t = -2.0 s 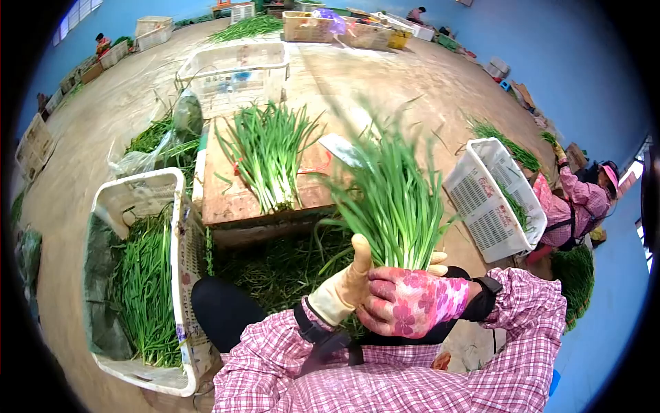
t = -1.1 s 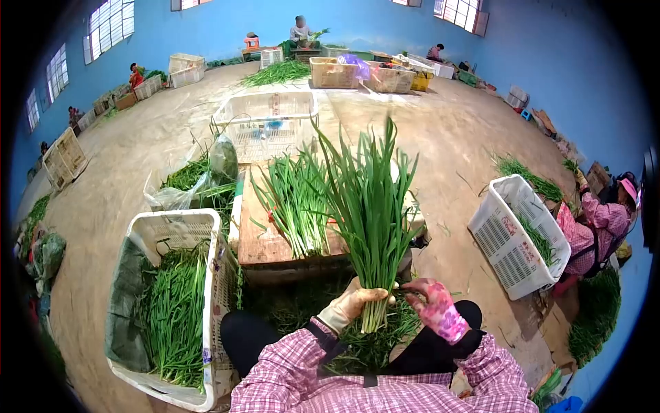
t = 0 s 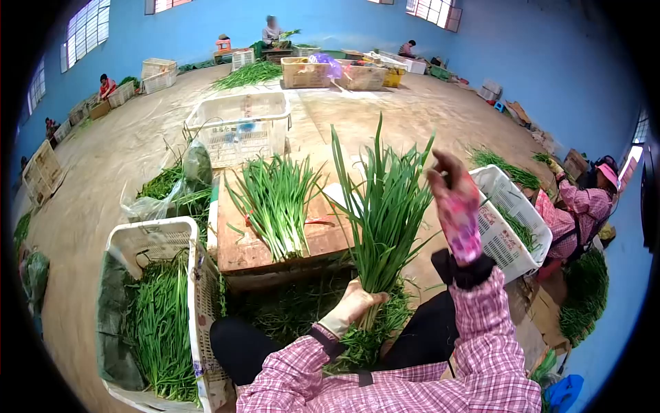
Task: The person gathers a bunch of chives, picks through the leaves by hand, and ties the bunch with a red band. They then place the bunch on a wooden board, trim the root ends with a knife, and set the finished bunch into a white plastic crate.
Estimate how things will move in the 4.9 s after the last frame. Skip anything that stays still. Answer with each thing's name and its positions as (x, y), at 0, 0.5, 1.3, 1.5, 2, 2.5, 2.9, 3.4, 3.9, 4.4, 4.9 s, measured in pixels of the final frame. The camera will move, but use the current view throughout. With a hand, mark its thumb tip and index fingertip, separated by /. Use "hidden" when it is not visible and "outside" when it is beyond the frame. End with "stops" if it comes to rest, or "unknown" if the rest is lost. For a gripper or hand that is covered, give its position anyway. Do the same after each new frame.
bunch of green chives: (382, 229) (383, 236) (385, 242) (389, 242) (389, 242) (341, 209) (280, 231) (249, 234) (231, 227) (228, 239) (229, 249)
left hand: (387, 296)/(387, 279) (376, 298)/(376, 279) (377, 295)/(379, 280) (377, 300)/(377, 286) (378, 300)/(381, 284) (366, 257)/(368, 245) (310, 262)/(328, 242) (267, 250)/(283, 230) (275, 246)/(267, 234) (257, 251)/(259, 241) (247, 254)/(254, 244)
right hand: (424, 173)/(435, 158) (396, 205)/(394, 204) (398, 330)/(374, 307) (419, 204)/(416, 203) (411, 210)/(412, 208) (382, 265)/(390, 242) (337, 273)/(332, 269) (315, 296)/(310, 286) (304, 273)/(310, 275) (324, 281)/(316, 273) (329, 284)/(329, 282)

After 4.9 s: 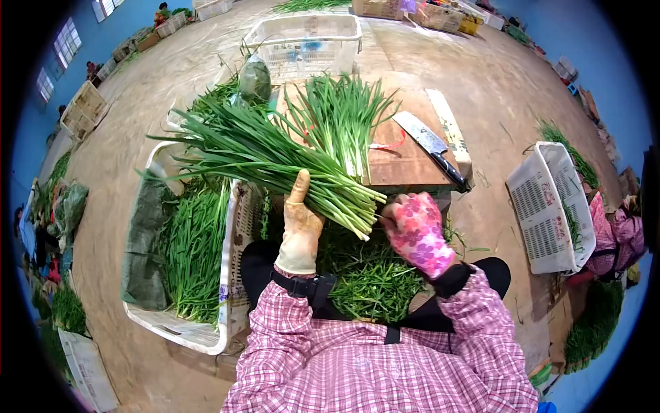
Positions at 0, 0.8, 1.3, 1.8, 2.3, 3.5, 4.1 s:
bunch of green chives: (280, 165) (271, 168) (272, 160) (364, 91) (357, 126) (354, 120) (354, 120)
left hand: (301, 172)/(311, 162) (301, 176)/(302, 163) (318, 183)/(324, 168) (373, 84)/(374, 100) (369, 119)/(376, 106) (385, 144)/(387, 140) (383, 138)/(386, 136)
right hand: (388, 222)/(390, 219) (385, 206)/(386, 203) (341, 240)/(358, 182) (360, 137)/(367, 143) (366, 153)/(364, 157) (379, 177)/(385, 176) (397, 149)/(401, 149)

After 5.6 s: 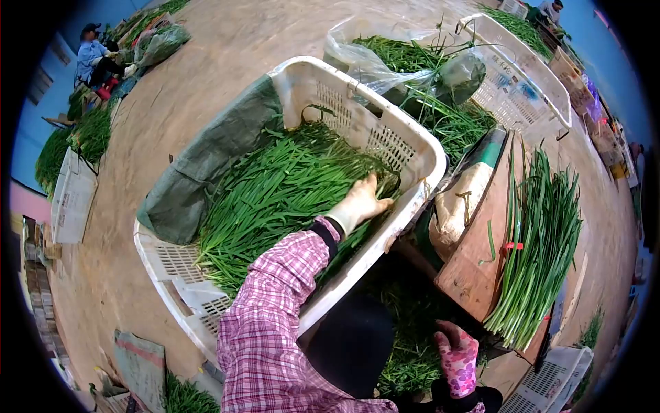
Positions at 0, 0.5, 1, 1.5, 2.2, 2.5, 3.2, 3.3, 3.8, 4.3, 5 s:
bunch of green chives: hidden hidden hidden hidden (364, 223) (353, 219) (331, 228) (329, 230) (309, 220) (315, 232) (361, 232)
left hand: (393, 204)/(369, 171) (372, 174)/(337, 140) (380, 200)/(364, 163) (388, 197)/(367, 191) (387, 199)/(376, 190) (377, 187)/(379, 173) (350, 194)/(353, 171) (351, 194)/(355, 172) (324, 174)/(322, 154) (344, 197)/(347, 149) (328, 217)/(343, 213)
right hand: (438, 335)/(441, 324) (437, 342)/(439, 331) (430, 341)/(431, 331) (420, 340)/(422, 327) (421, 338)/(422, 327) (423, 312)/(424, 299) (358, 192)/(366, 182) (359, 191)/(365, 182) (375, 186)/(384, 184) (321, 208)/(350, 143) (416, 191)/(415, 172)

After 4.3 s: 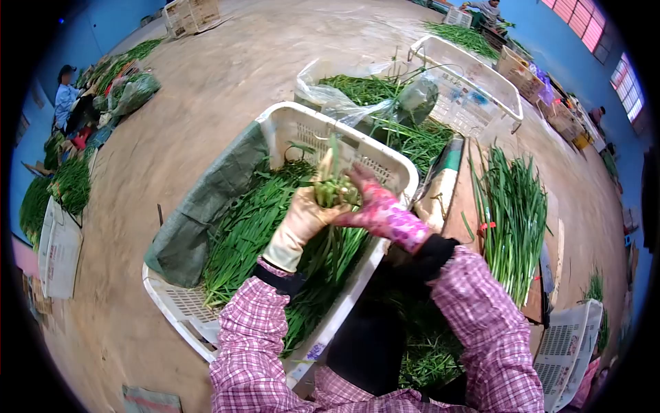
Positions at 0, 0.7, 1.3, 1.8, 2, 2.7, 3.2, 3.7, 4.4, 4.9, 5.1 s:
bunch of green chives: (330, 243) (365, 237) (458, 187) (519, 324) (530, 310) (550, 324) (595, 280) (601, 282) (581, 302) (493, 309) (490, 310)
left hand: (350, 210)/(345, 174) (330, 237)/(340, 233) (283, 216)/(296, 208) (536, 339)/(553, 274) (543, 314)/(543, 278) (557, 358)/(557, 316) (585, 317)/(588, 300) (592, 279)/(585, 281) (582, 320)/(585, 289) (505, 309)/(506, 292) (501, 309)/(499, 294)
right hand: (332, 222)/(344, 170) (407, 188)/(403, 177) (548, 140)/(531, 134) (588, 338)/(591, 317) (558, 358)/(561, 343) (558, 353)/(559, 340) (535, 364)/(542, 346) (585, 310)/(589, 297) (600, 347)/(602, 324) (514, 360)/(515, 360) (499, 364)/(501, 359)

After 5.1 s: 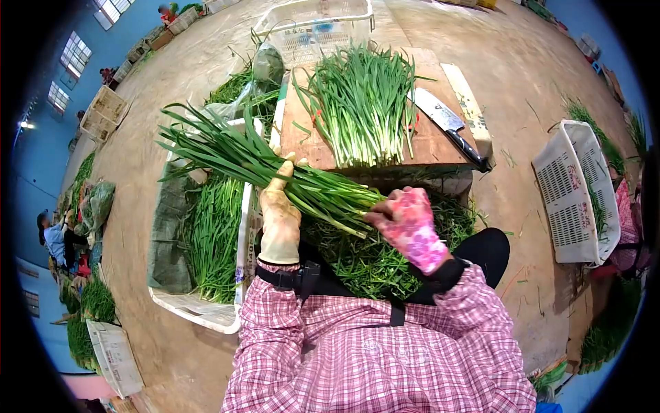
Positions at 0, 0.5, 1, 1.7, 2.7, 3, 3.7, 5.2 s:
bunch of green chives: (273, 170) (266, 178) (262, 188) (253, 194) (259, 198) (254, 199) (263, 191) (255, 189)
left hand: (290, 164)/(289, 156) (285, 172)/(280, 163) (267, 179)/(266, 168) (254, 191)/(247, 164) (267, 208)/(262, 174) (256, 206)/(250, 172) (265, 186)/(260, 165) (251, 172)/(255, 170)
right hand: (371, 218)/(377, 213) (361, 212)/(364, 208) (396, 211)/(397, 208) (357, 243)/(357, 221) (354, 225)/(353, 221) (396, 224)/(396, 218) (392, 192)/(392, 187) (414, 231)/(414, 228)

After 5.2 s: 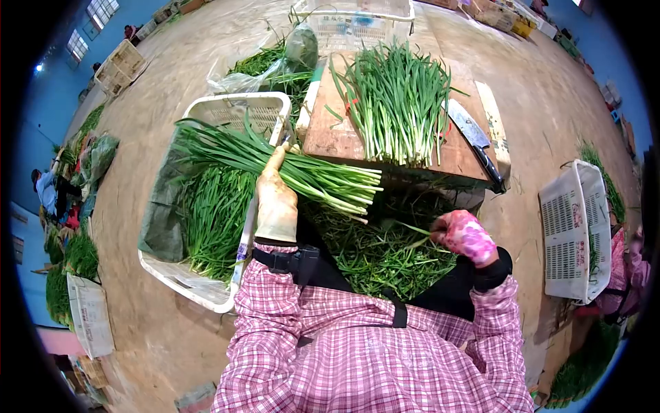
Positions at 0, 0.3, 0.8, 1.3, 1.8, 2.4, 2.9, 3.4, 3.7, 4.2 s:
bunch of green chives: (280, 165) (285, 161) (279, 157) (281, 151) (282, 153) (282, 158) (269, 157) (276, 160) (279, 161) (269, 161)
left hand: (280, 146)/(284, 145) (283, 140)/(289, 138) (276, 143)/(285, 141) (266, 133)/(286, 130) (269, 138)/(287, 136) (269, 143)/(293, 140) (251, 149)/(265, 151) (259, 144)/(275, 137) (260, 147)/(279, 142) (253, 149)/(269, 140)
right hand: (433, 236)/(433, 234) (392, 198)/(392, 202) (408, 196)/(401, 197) (395, 217)/(386, 224) (406, 190)/(393, 195) (369, 185)/(378, 182) (410, 213)/(411, 208) (377, 185)/(382, 174) (373, 187)/(376, 178) (396, 195)/(401, 184)

